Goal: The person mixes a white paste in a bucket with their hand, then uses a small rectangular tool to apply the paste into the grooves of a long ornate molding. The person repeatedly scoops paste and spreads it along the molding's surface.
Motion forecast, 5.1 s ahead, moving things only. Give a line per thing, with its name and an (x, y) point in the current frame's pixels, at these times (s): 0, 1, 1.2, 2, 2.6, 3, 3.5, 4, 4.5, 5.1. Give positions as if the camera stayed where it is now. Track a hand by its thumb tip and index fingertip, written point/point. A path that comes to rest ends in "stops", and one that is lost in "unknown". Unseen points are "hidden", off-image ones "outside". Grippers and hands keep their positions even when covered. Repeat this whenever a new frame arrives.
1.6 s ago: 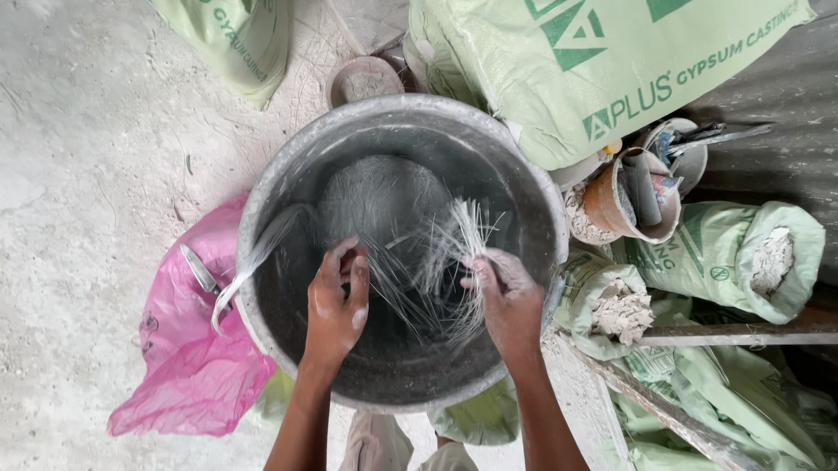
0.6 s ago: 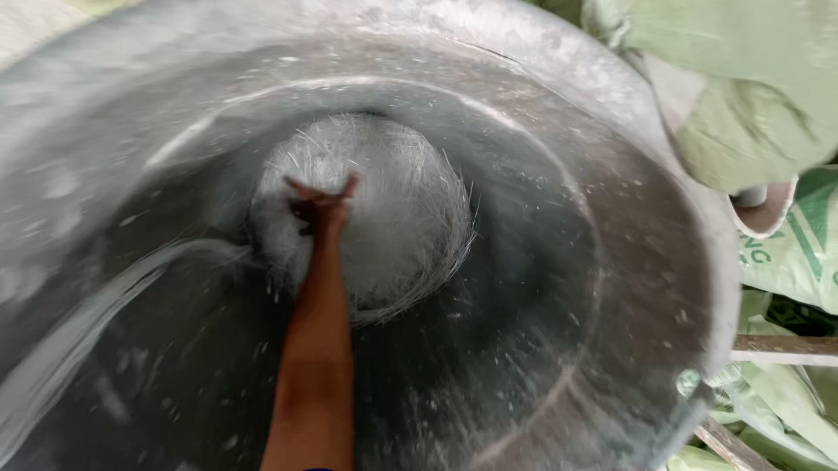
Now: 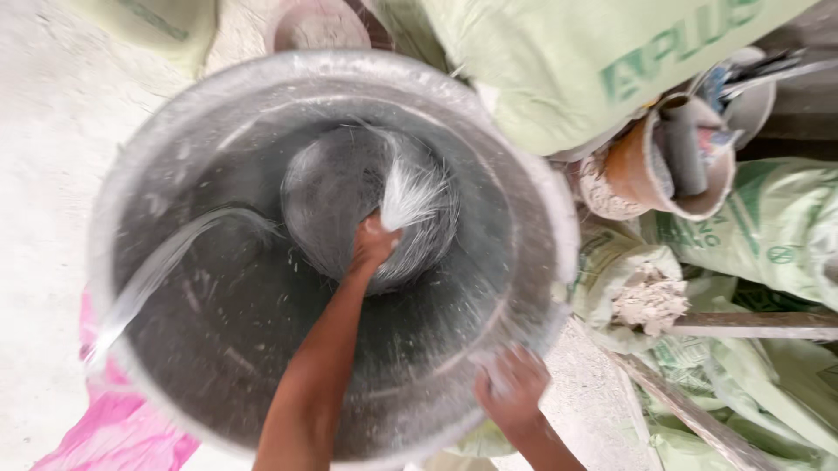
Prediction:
bunch of white fiberglass strands: (410, 196) (353, 268) (344, 258) (388, 242) (371, 237) (364, 264) (354, 276) (348, 270) (366, 213) (366, 213)
left hand: (406, 224)/(395, 206) (336, 376)/(311, 338) (344, 362)/(328, 332) (369, 348)/(363, 310) (366, 388)/(324, 322) (319, 354)/(329, 310) (366, 393)/(328, 326) (383, 410)/(357, 342) (380, 272)/(359, 225) (400, 203)/(364, 154)
right hand: (485, 363)/(483, 358) (480, 322)/(473, 319) (478, 325)/(474, 322) (478, 307)/(473, 304) (476, 306)/(474, 300) (478, 318)/(472, 316) (480, 323)/(474, 317) (478, 325)/(471, 323) (487, 337)/(475, 330) (528, 387)/(518, 376)

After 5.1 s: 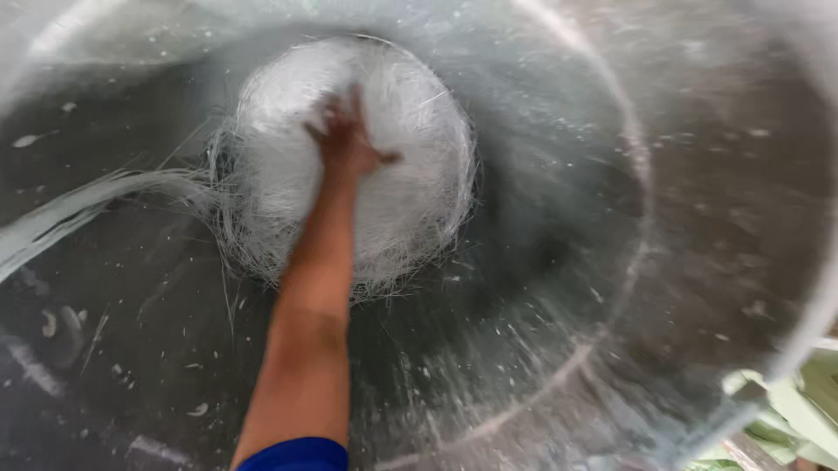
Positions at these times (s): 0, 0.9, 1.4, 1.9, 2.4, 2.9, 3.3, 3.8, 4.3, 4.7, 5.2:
bunch of white fiberglass strands: (347, 164) (388, 212) (429, 306) (432, 449) (371, 322) (409, 372) (411, 348) (432, 447) outside (525, 340) (530, 292)
left hand: (400, 159)/(354, 84) (363, 334)/(337, 300) outside/(361, 442) unknown
right hand: (582, 438)/(573, 427) (516, 354)/(507, 353) outside outside outside outside outside outside outside outside outside

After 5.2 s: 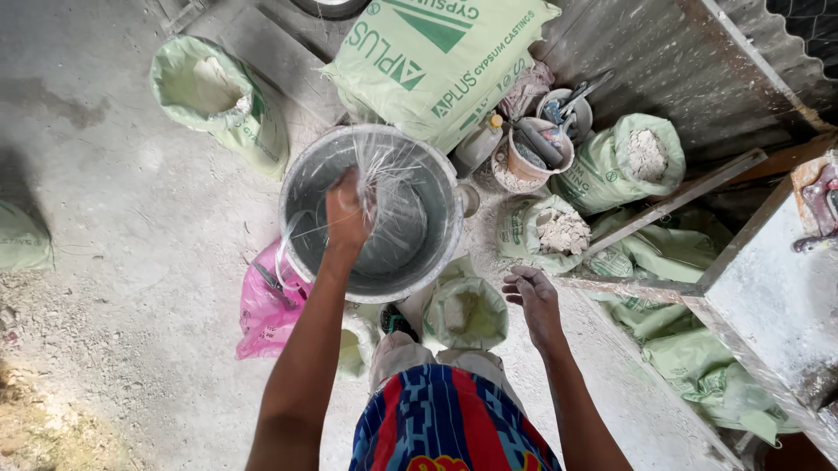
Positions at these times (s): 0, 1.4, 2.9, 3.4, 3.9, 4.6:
bunch of white fiberglass strands: (376, 170) (385, 223) stops
orange mixing bucket: outside outside outside outside outside (808, 292)
left hand: (367, 179)/(367, 175) (371, 185)/(355, 172) (726, 373)/(717, 364) outside outside/(836, 316) (833, 332)/(810, 338)
right hand: (522, 280)/(515, 270) (569, 288)/(563, 279) outside outside outside outside

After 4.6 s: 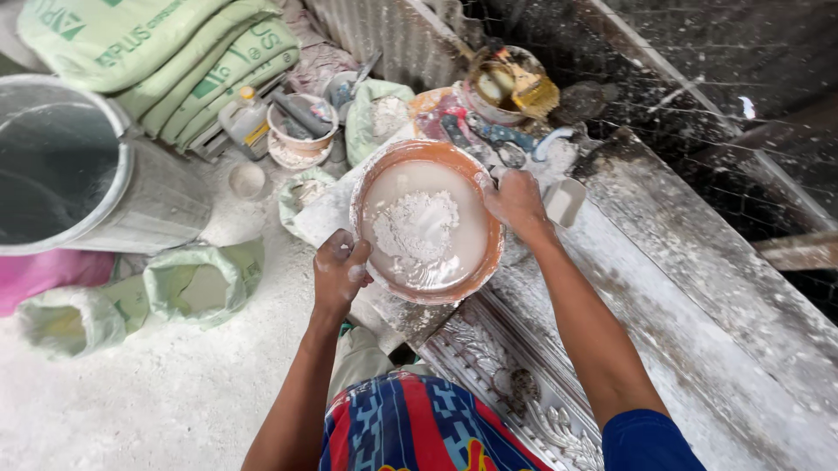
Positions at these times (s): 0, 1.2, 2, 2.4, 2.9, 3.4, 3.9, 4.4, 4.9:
orange mixing bucket: (427, 222) (394, 229) (401, 234) (396, 229) stops
left hand: (369, 243)/(364, 256) (340, 208)/(324, 190) (347, 217)/(326, 194) (347, 218)/(325, 192) (348, 215)/(325, 189) (346, 216)/(324, 190) (332, 205)/(326, 190) (324, 204)/(324, 191) (320, 205)/(323, 190)
right hand: (485, 185)/(501, 190) (438, 205)/(436, 194) (435, 214)/(439, 203) (419, 204)/(422, 191) (400, 192)/(404, 199) (407, 191)/(403, 205) (384, 220)/(399, 228) (391, 255)/(398, 257) (401, 246)/(405, 247)

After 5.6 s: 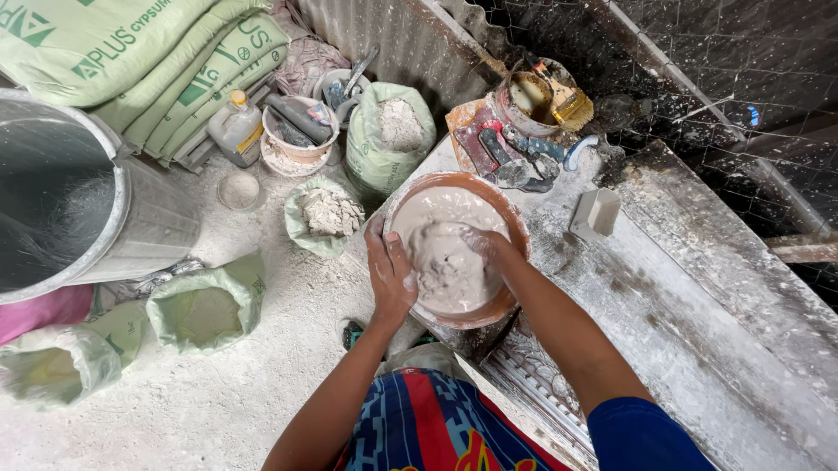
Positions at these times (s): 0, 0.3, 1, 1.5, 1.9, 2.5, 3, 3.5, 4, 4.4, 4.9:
right hand: (445, 247)/(445, 251) (445, 234)/(443, 239) (414, 273)/(416, 268) (416, 256)/(414, 252) (410, 264)/(410, 258) (430, 264)/(433, 261) (434, 247)/(430, 242) (429, 272)/(428, 271) (422, 262)/(418, 263) (426, 252)/(420, 252) (420, 275)/(416, 260)

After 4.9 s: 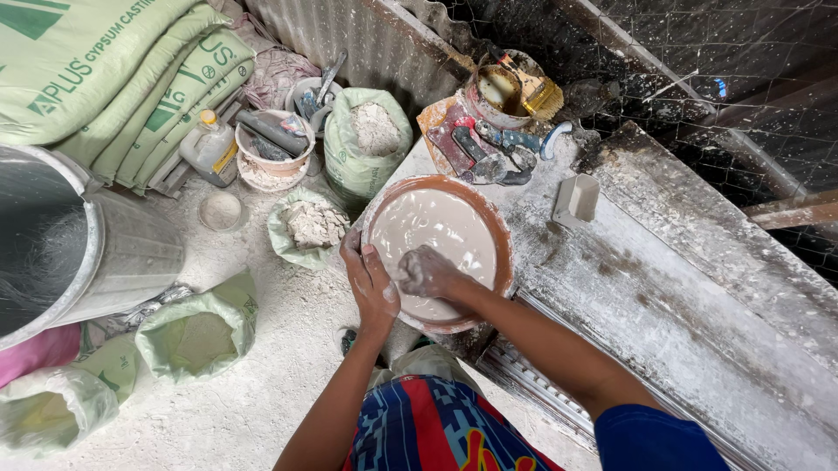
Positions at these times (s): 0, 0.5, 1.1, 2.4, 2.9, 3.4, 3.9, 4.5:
left hand: (367, 247)/(356, 228) (369, 248)/(356, 227) (371, 247)/(359, 226) (376, 237)/(366, 224) (368, 237)/(339, 222) stops
right hand: (410, 279)/(404, 264) (431, 277)/(434, 270) (426, 260)/(429, 251) (402, 274)/(408, 271) (391, 249)/(390, 250) (410, 268)/(408, 260) (408, 249)/(410, 241) (393, 251)/(392, 248)

